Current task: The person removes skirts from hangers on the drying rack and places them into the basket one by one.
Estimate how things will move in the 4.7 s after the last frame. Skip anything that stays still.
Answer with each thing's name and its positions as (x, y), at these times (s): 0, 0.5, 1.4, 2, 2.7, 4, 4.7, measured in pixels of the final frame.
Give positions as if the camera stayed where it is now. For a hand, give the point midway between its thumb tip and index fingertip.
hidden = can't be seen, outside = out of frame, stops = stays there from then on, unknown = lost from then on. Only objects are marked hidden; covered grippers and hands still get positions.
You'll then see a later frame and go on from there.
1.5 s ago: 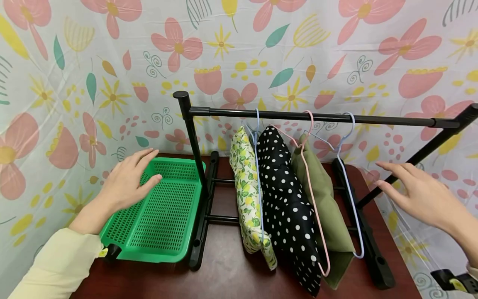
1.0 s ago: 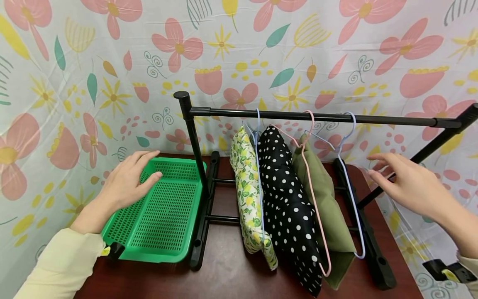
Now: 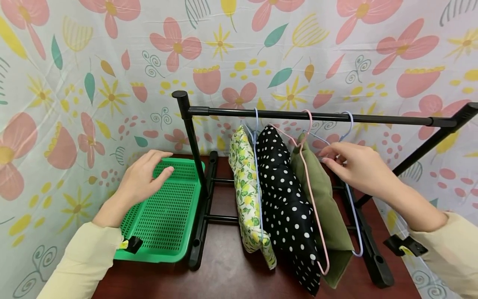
left hand: (180, 162) (188, 164) (207, 172) (213, 178) (214, 176) (228, 182) (231, 189)
right hand: (331, 159) (309, 154) (278, 147) (263, 147) (259, 144) stops

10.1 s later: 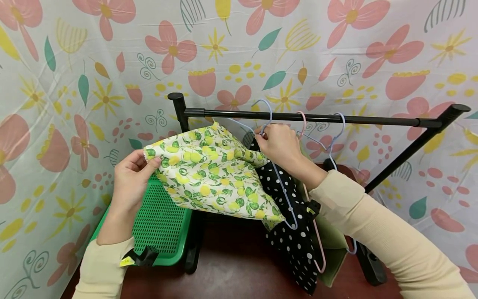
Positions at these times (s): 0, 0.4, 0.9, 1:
lemon-print skirt: (212, 173) (205, 171) (198, 170) (199, 171)
left hand: (167, 155) (152, 151) (132, 144) (131, 144)

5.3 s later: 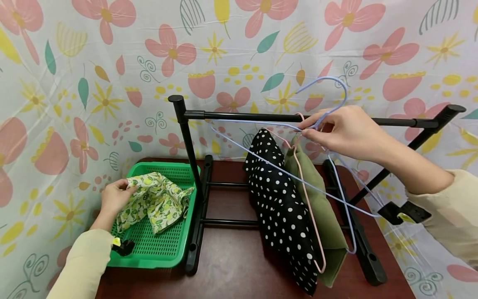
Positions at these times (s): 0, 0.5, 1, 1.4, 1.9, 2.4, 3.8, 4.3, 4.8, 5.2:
lemon-print skirt: (155, 200) (160, 201) (162, 201) (169, 205) stops
blue wire hanger: (308, 154) (319, 155) (327, 152) (335, 149) (348, 146) (359, 144) (370, 149) (381, 159) (380, 170) (375, 179)
left hand: (140, 188) (150, 198) (151, 197) (159, 199) (161, 195) (163, 191) (179, 184) stops
right hand: (318, 140) (323, 136) (337, 137) (352, 137) (371, 138) (389, 139) (414, 157) (422, 168) (420, 181) (415, 189)

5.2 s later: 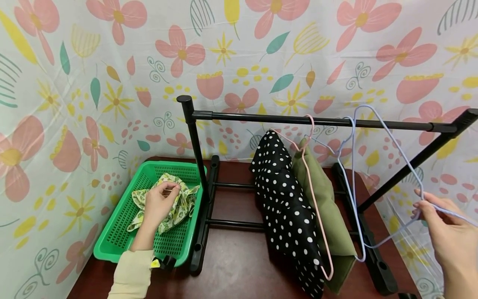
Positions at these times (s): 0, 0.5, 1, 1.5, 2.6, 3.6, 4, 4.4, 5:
blue wire hanger: (388, 184) (385, 191) (382, 195) (381, 189) (377, 173) (369, 166) (366, 164) stops
left hand: (187, 187) (186, 187) (188, 187) (190, 187) (201, 187) (208, 190) (212, 190) stops
right hand: (430, 196) (428, 206) (422, 207) (414, 197) (400, 164) (385, 154) (377, 151) (374, 153) (374, 156)

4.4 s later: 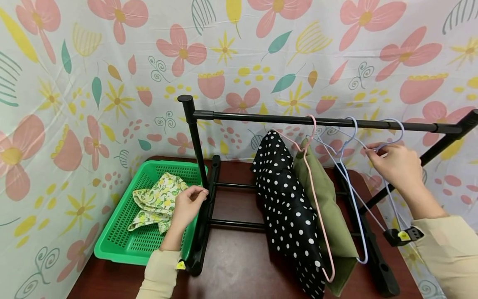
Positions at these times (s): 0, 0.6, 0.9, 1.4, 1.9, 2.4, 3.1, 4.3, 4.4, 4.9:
left hand: (214, 191) (215, 192) (216, 193) (216, 194) (219, 194) (223, 194) (230, 192) (237, 191) (238, 191) (240, 193)
right hand: (377, 154) (376, 156) (379, 158) (391, 155) (380, 156) (363, 151) (334, 147) (308, 156) (307, 156) (306, 153)

